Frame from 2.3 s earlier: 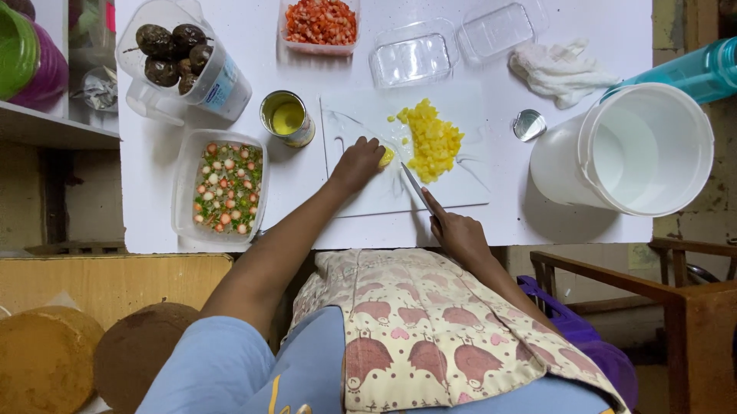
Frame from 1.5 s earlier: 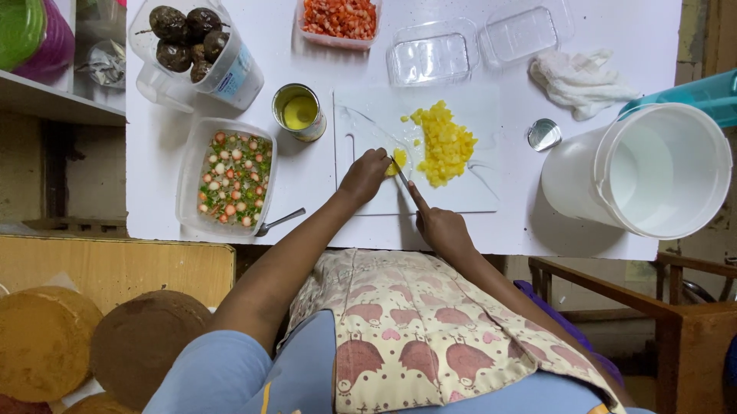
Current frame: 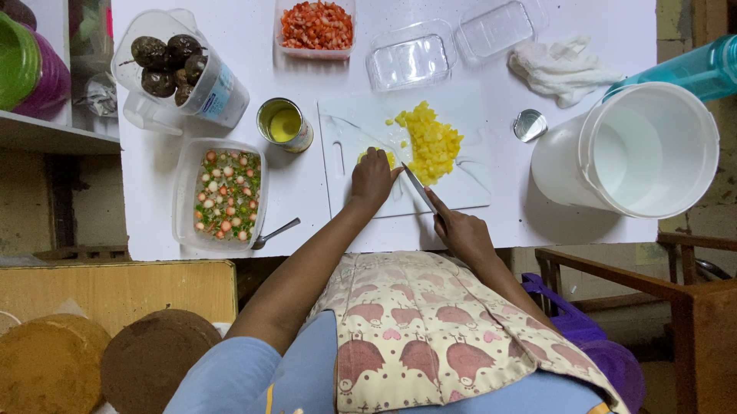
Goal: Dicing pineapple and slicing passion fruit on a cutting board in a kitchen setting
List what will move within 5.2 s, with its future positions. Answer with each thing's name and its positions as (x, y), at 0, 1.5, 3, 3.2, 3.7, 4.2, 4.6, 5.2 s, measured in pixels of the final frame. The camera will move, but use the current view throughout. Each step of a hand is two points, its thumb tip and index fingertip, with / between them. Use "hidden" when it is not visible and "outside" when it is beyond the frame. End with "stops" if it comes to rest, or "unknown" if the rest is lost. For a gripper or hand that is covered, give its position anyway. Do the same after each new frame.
black-handled kitchen knife: (423, 192) (406, 186) (396, 177) (391, 173) (400, 183) (413, 187) (417, 186) (428, 183)
left hand: (401, 169)/(381, 160) (383, 178)/(383, 168) (369, 166)/(367, 151) (369, 167)/(366, 154) (363, 170)/(361, 156) (362, 170)/(361, 156) (365, 168)/(365, 153) (386, 183)/(378, 168)
right hand: (437, 221)/(427, 191) (419, 211)/(405, 181) (411, 203)/(396, 175) (404, 198)/(390, 170) (419, 211)/(404, 182) (429, 215)/(416, 184) (432, 212)/(422, 182) (439, 212)/(432, 180)

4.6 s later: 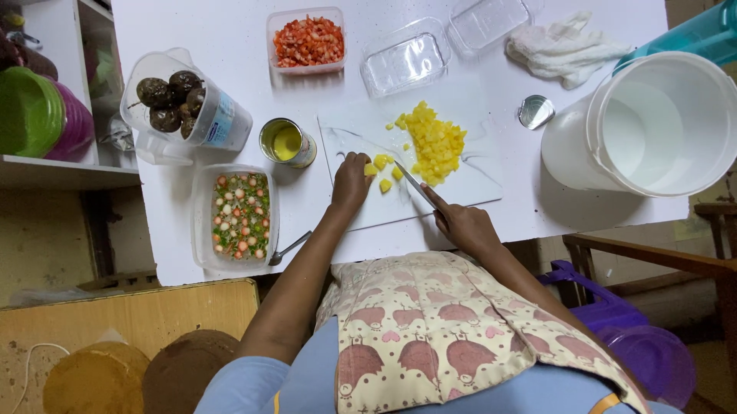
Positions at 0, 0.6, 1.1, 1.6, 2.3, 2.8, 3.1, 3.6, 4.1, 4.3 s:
black-handled kitchen knife: (420, 190) (433, 187) (432, 189) (433, 190) (438, 190) (471, 170) (498, 144) (489, 133) (484, 133) (493, 126)
left hand: (369, 176)/(368, 161) (391, 188)/(382, 175) (387, 188)/(385, 174) (382, 195)/(381, 179) (391, 185)/(396, 172) (408, 180)/(397, 162) (387, 180)/(380, 167) (348, 134)/(335, 122) (390, 159)/(398, 122) (396, 157)/(412, 100)
right hand: (439, 215)/(425, 185) (446, 214)/(435, 183) (445, 214)/(434, 183) (446, 214)/(435, 184) (449, 214)/(438, 184) (471, 197)/(477, 166) (498, 177)/(505, 145) (492, 173)/(507, 142) (485, 166)/(499, 146) (437, 187)/(473, 146)

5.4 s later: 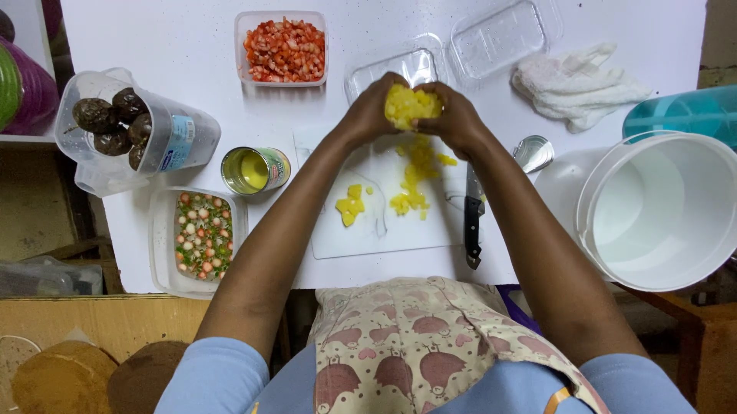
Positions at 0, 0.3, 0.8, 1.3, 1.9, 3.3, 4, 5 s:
pile of diced pineapple: (411, 106) (403, 75) (394, 79) stops
left hand: (410, 127)/(405, 91) (370, 60)/(386, 67) (403, 152)/(411, 135) (405, 194)/(411, 160) (400, 196)/(416, 165) (371, 209)/(386, 189) (384, 203)/(395, 193) (394, 188)/(403, 166)
right hand: (412, 125)/(415, 94) (425, 78)/(420, 57) (453, 133)/(445, 124) (434, 187)/(432, 168) (413, 202)/(418, 171) (399, 212)/(400, 190) (401, 225)/(401, 198) (488, 152)/(488, 142)

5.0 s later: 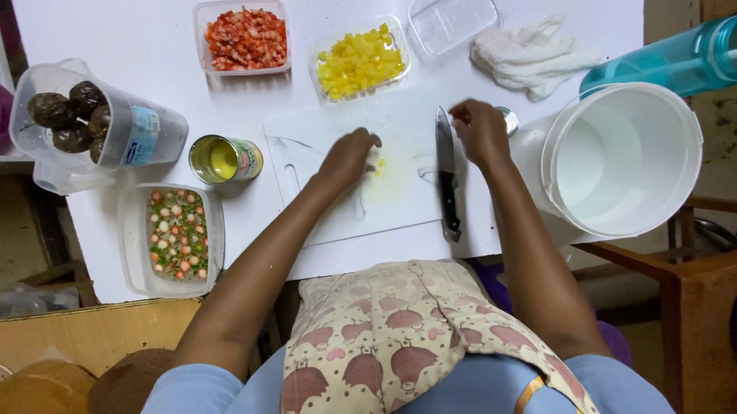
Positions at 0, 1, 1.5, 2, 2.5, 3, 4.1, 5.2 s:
black-handled kitchen knife: (446, 173) (446, 173) (446, 173) (446, 173) (446, 173) (438, 157) (490, 152) (319, 163)
white marbled cutting board: (363, 169) (363, 169) (363, 169) (363, 169) (363, 169) (363, 169) (375, 186) (233, 254)
pineapple slice chunks: hidden hidden (333, 186) (338, 193) (344, 95) hidden hidden hidden
left hand: (369, 168)/(376, 145) (376, 137)/(371, 131) (331, 207)/(318, 174) (336, 201)/(332, 182) (346, 102)/(333, 81) (330, 124)/(320, 123) (281, 208)/(278, 199) (154, 320)/(130, 300)
right hand: (455, 122)/(454, 112) (387, 134)/(385, 127) (347, 189)/(329, 170) (346, 188)/(338, 179) (346, 99)/(348, 88) (432, 183)/(456, 159) (468, 178)/(474, 183) (312, 196)/(321, 196)

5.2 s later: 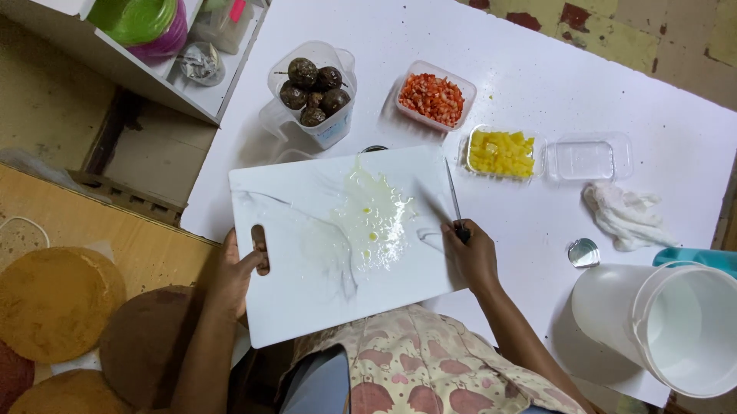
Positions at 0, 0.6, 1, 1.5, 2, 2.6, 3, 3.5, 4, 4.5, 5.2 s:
black-handled kitchen knife: (456, 207) (458, 211) (467, 218) (475, 231) (533, 284) (495, 172) (518, 131) (506, 154) stops
white marbled cutting board: (349, 241) (352, 243) (344, 240) (374, 226) (459, 267) (457, 266) (457, 266) (457, 266) (450, 261) (456, 258) (397, 234)
open pineapple tin can: (374, 148) (374, 148) (374, 148) (374, 148) (374, 148) (388, 166) (388, 114) (394, 57) stops
clear plastic tray for pineapple: (501, 153) (501, 153) (501, 153) (501, 153) (501, 153) (505, 150) (514, 119) (527, 90) stops
white wiping cloth: (625, 215) (625, 215) (625, 215) (625, 215) (625, 215) (625, 215) (625, 215) (625, 215) (519, 199) (493, 231) (542, 268)
tub of chopped strawberries: (433, 98) (433, 98) (433, 98) (433, 98) (433, 98) (433, 98) (437, 93) (442, 81) stops
pile of diced pineapple: (501, 153) (501, 153) (501, 153) (501, 153) (501, 153) (503, 150) (512, 119) (527, 89) stops
left hand: (266, 261)/(258, 235) (270, 247)/(262, 225) (246, 234)/(249, 218) (297, 234)/(276, 204) (401, 259)/(387, 240) (390, 179)/(396, 146) (396, 121)/(394, 84) (419, 81)/(430, 46) (401, 239)/(390, 227) (407, 230)/(404, 222) (327, 212)/(319, 232)
right hand: (446, 229)/(448, 233) (453, 232)/(456, 237) (452, 229)/(452, 232) (468, 244)/(476, 237) (534, 304)/(542, 294) (513, 182)/(520, 166) (532, 139)/(543, 130) (575, 134)/(584, 122) (490, 248)/(509, 236) (485, 223)/(491, 206) (534, 274)/(541, 250)

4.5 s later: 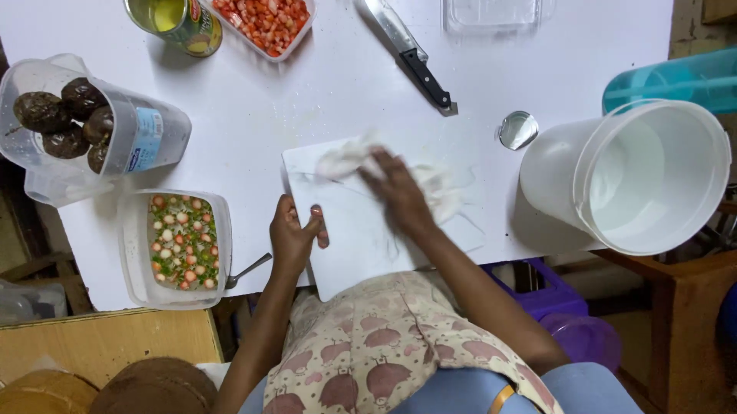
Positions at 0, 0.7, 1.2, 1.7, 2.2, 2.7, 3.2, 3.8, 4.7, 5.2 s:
black-handled kitchen knife: (410, 53) (410, 53) (410, 53) (410, 53) (410, 53) (410, 53) (424, 53) (505, 84) (394, 190) (379, 172)
white marbled cutting board: (380, 213) (271, 253) (267, 244) (262, 235) (258, 224) (363, 194) (373, 183) stops
white wiping cloth: (397, 175) (473, 184) (353, 119) (395, 164) (469, 236) (483, 183) (488, 126) stops
dark passion fruit: hidden hidden hidden hidden hidden hidden hidden (123, 141) (345, 171) (364, 161)
left hand: (310, 214)/(304, 207) (183, 271)/(189, 296) unknown
right hand: (381, 175)/(381, 149) (467, 192)/(462, 165) (320, 135)/(332, 99) (376, 180)/(374, 178) (448, 233)/(441, 219) (479, 173)/(475, 164) (432, 84)/(432, 52) (472, 127)/(472, 123) (384, 225)/(392, 216) (372, 209)/(380, 199)

